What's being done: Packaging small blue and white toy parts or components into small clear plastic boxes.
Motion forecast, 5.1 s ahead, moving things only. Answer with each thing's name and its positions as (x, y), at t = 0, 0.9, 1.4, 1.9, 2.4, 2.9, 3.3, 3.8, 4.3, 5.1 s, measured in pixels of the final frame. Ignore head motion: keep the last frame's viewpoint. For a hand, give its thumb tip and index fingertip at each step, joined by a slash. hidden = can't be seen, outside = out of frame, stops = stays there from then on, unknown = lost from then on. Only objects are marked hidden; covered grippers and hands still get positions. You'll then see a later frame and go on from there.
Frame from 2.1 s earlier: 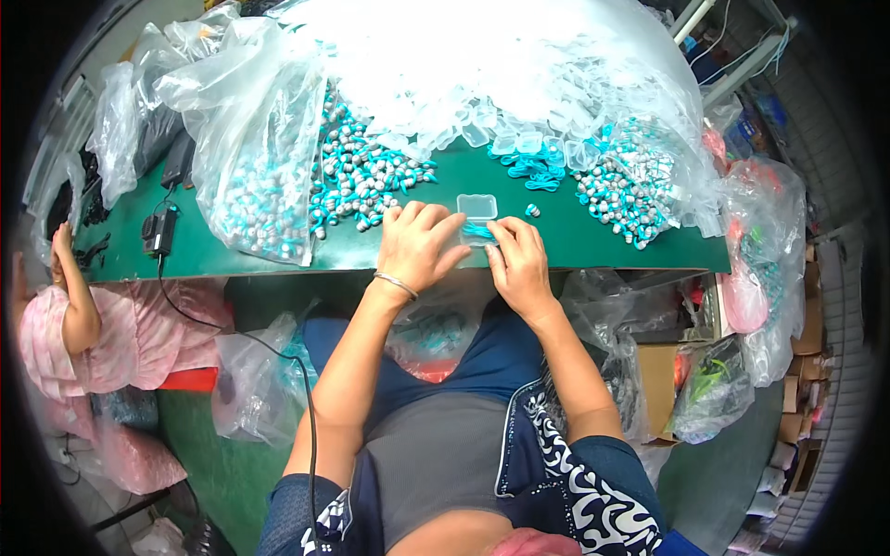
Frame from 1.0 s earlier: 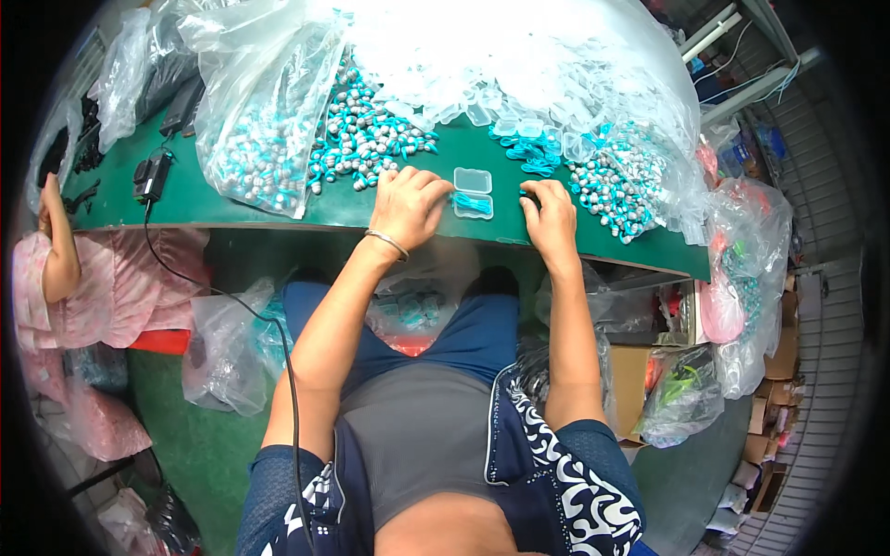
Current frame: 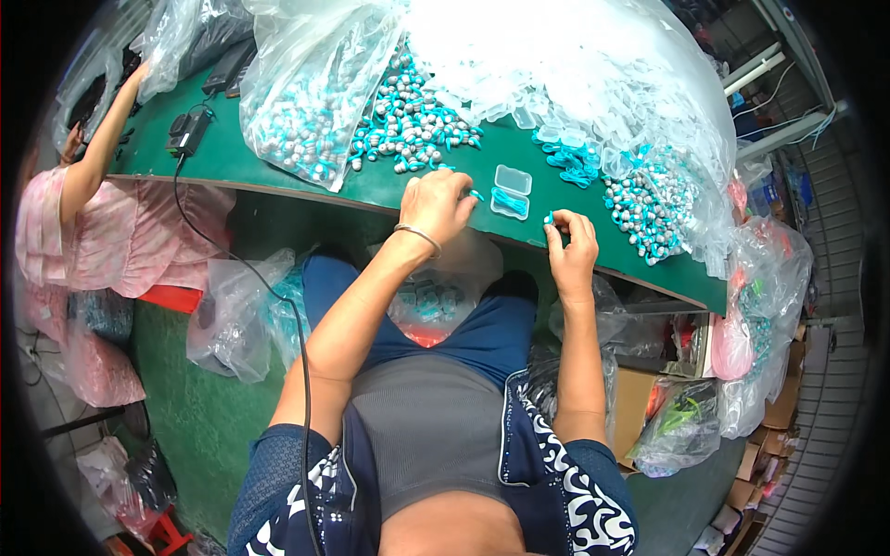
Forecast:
blue and grey earplug: (549, 220) (517, 206) (517, 209) (518, 211) (517, 214) hidden hidden hidden hidden hidden
blue and grey earplug: (474, 195) (504, 202) hidden hidden hidden hidden hidden hidden hidden hidden
left hand: (470, 201)/(467, 189) (495, 206)/(498, 197) (496, 209)/(495, 206) (497, 216)/(502, 186) (500, 217)/(496, 185) (499, 215)/(498, 190) (495, 224)/(499, 194) (500, 211)/(510, 191) (500, 205)/(497, 191) (457, 303)/(455, 294)
right hand: (548, 227)/(555, 217) (520, 216)/(523, 213) (519, 212)/(520, 209) (527, 190)/(533, 171) (536, 197)/(537, 188) (534, 206)/(533, 196) (525, 216)/(525, 201) (515, 223)/(521, 204) (511, 205)/(512, 192) (490, 153)/(484, 133)

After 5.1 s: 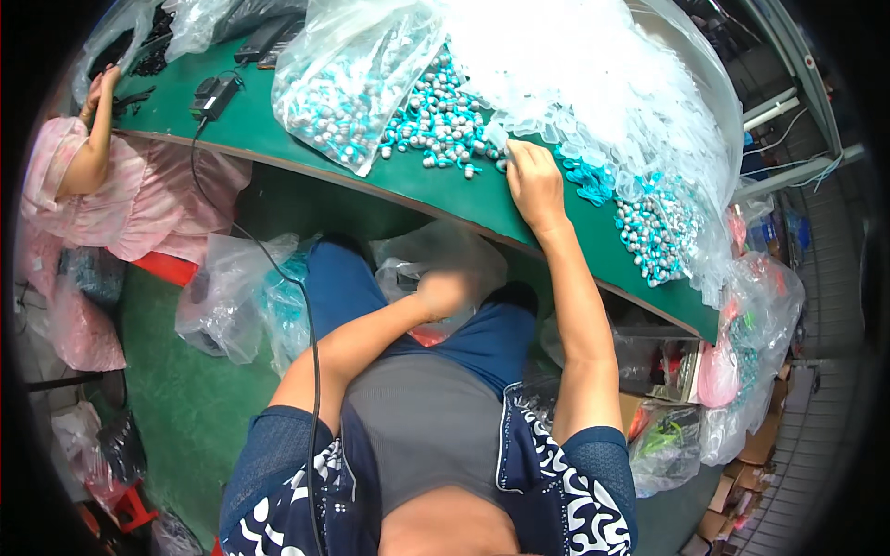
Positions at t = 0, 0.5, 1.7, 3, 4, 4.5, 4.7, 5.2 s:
small clear hinged plastic box: (499, 136) (550, 176) (537, 199) (542, 201) (554, 208) (548, 207) stops
coiled blue cord: hidden hidden (570, 160) (549, 204) (562, 210) (547, 220) stops
left hand: (458, 307)/(456, 297) (442, 284)/(443, 276) (493, 178)/(492, 174) (527, 215)/(532, 186) (560, 238)/(547, 206) (541, 235)/(540, 209) (537, 237)/(538, 210) (505, 183)/(513, 173)
right hand: (513, 162)/(510, 142) (565, 175)/(567, 166) (573, 175)/(572, 167) (554, 208)/(553, 196) (568, 216)/(568, 202) (557, 228)/(555, 215) (553, 222)/(554, 216) (595, 214)/(592, 208)

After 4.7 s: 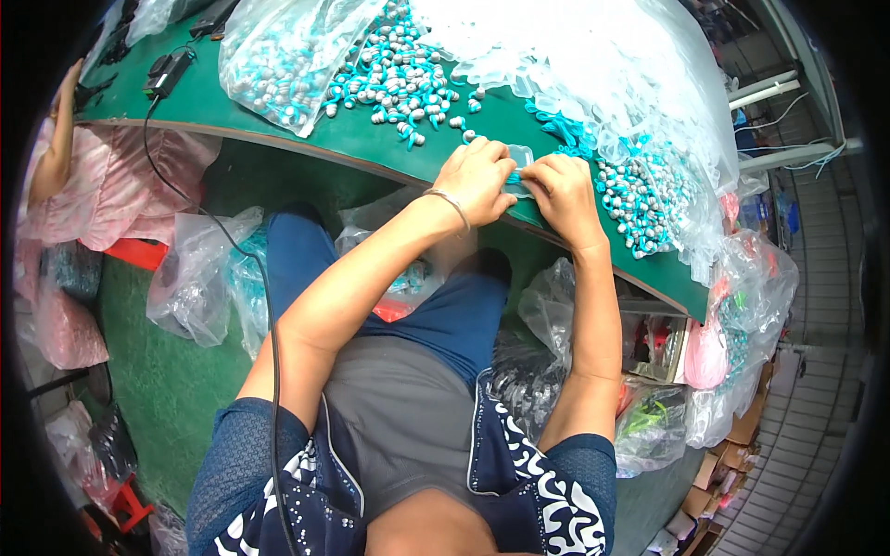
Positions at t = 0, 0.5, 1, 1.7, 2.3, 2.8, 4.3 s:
blue and grey earplug: hidden hidden (474, 146) (474, 153) (479, 155) (503, 174) hidden
blue and grey earplug: hidden hidden hidden (596, 175) (583, 182) (557, 182) (523, 198)
left hand: (508, 200)/(509, 170) (471, 140)/(479, 128) (471, 148)/(463, 145) (465, 157)/(468, 151) (470, 157)/(471, 153) (491, 175)/(495, 168) (505, 201)/(511, 170)
right hand: (526, 183)/(527, 176) (575, 175)/(571, 168) (610, 193)/(610, 187) (594, 180)/(600, 173) (581, 181)/(583, 178) (561, 186)/(562, 180) (530, 169)/(539, 153)

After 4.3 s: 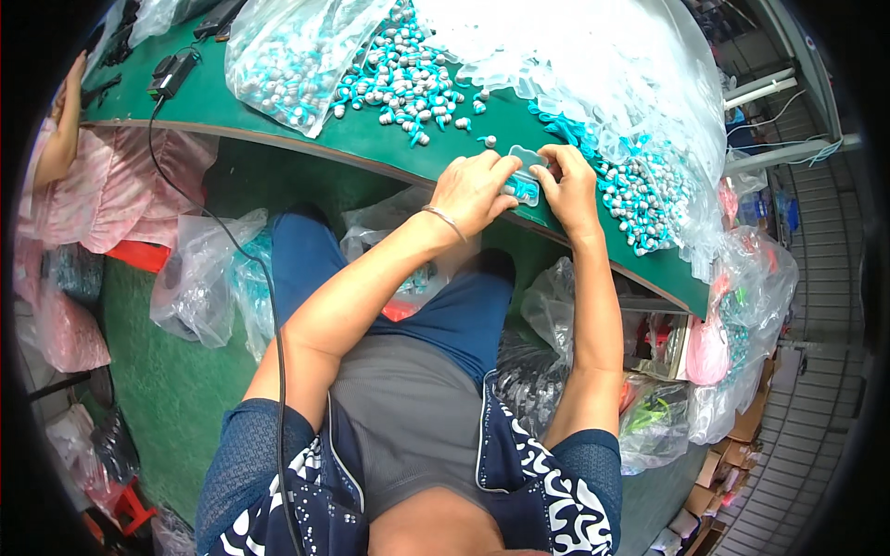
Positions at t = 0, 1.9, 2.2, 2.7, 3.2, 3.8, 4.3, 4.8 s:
small clear hinged plastic box: (524, 177) (462, 259) hidden hidden hidden hidden hidden hidden
small clear hinged plastic box: hidden hidden (580, 154) (531, 172) (521, 167) (532, 170) stops
coiled blue cord: hidden hidden hidden hidden hidden (565, 151) (559, 159) (527, 171)
left hand: (510, 200)/(515, 169) (454, 262)/(451, 249) (416, 282)/(418, 274) (484, 144)/(502, 128) (487, 153)/(489, 146) (501, 168)/(507, 161) (506, 180)/(510, 172) (506, 183)/(509, 171)
right hand: (534, 169)/(542, 152) (601, 145)/(596, 120) (585, 150)/(598, 126) (561, 181)/(568, 165) (529, 186)/(522, 177) (574, 162)/(575, 156) (568, 167)/(570, 163) (536, 181)/(539, 173)

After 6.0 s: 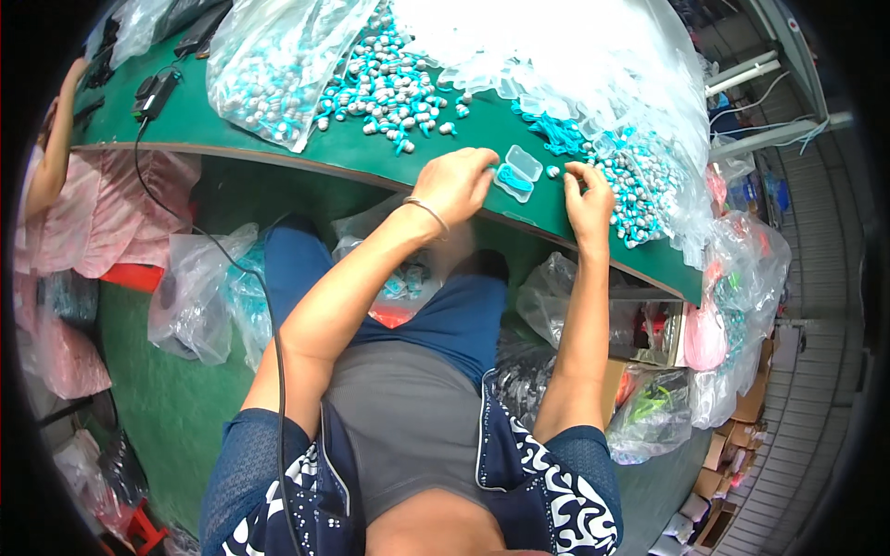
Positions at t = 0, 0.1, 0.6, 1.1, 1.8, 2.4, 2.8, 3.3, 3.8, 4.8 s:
small clear hinged plastic box: (517, 174) (517, 174) (517, 174) (517, 174) (517, 174) (521, 173) (523, 176) (521, 188) (486, 249) hidden
blue and grey earplug: hidden hidden (490, 171) (482, 180) (514, 179) hidden hidden hidden hidden hidden
blue and grey earplug: (552, 171) (552, 171) (558, 174) (554, 190) (527, 189) (524, 196) (524, 196) hidden hidden hidden
left hand: (489, 174)/(493, 163) (487, 171)/(490, 162) (487, 166)/(486, 160) (473, 179)/(479, 170) (505, 180)/(511, 172) (497, 185)/(511, 171) (503, 195)/(519, 157) (511, 191)/(505, 178) (476, 259)/(468, 242) (487, 187)/(490, 157)
right hand: (565, 175)/(566, 167) (563, 179)/(564, 168) (557, 178)/(561, 167) (553, 197)/(557, 193) (527, 197)/(532, 191) (531, 193)/(533, 188) (536, 173)/(541, 161) (518, 197)/(522, 178) (559, 124)/(565, 112) (516, 129)/(520, 123)

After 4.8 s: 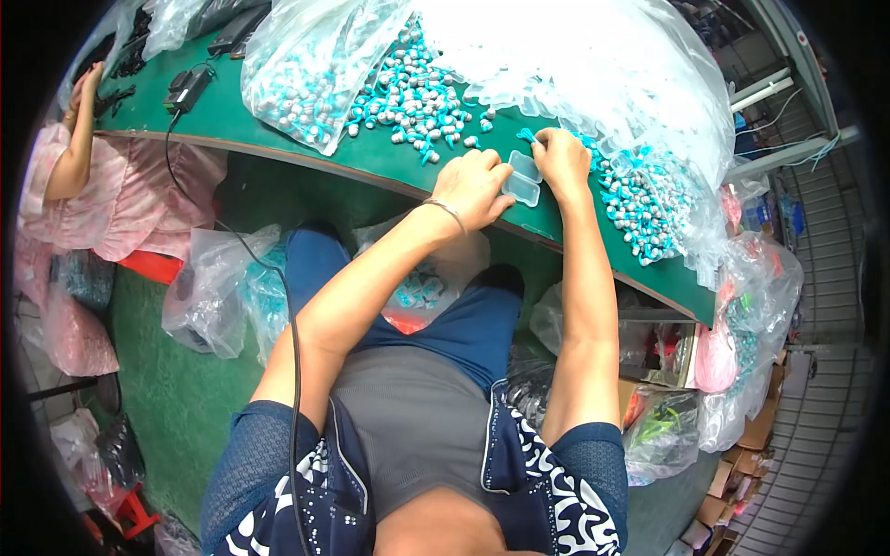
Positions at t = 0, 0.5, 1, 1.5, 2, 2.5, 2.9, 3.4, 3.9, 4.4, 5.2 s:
coiled blue cord: (528, 136) (518, 180) (516, 183) (524, 188) (524, 188) (524, 188) (524, 188) (524, 188) (526, 188) (526, 190) hidden
blue and grey earplug: hidden hidden hidden hidden (483, 168) (485, 173) (504, 176) hidden hidden hidden hidden
blue and grey earplug: hidden hidden hidden hidden hidden (599, 188) (570, 197) (530, 191) (532, 198) hidden hidden
left hand: (506, 201)/(509, 172) (507, 201)/(507, 173) (508, 200)/(506, 175) (470, 138)/(470, 136) (473, 168)/(484, 162) (477, 173)/(482, 166) (493, 182)/(499, 172) (510, 192)/(517, 189) (512, 198)/(524, 177) (511, 202)/(523, 181) (513, 201)/(513, 184)
right hand: (535, 146)/(539, 141) (527, 190)/(532, 179) (527, 194)/(527, 183) (604, 203)/(605, 195) (606, 182)/(607, 174) (593, 191)/(597, 186) (576, 202)/(576, 192) (531, 202)/(534, 194) (537, 190)/(539, 183) (531, 172)/(535, 160) (524, 202)/(526, 183)

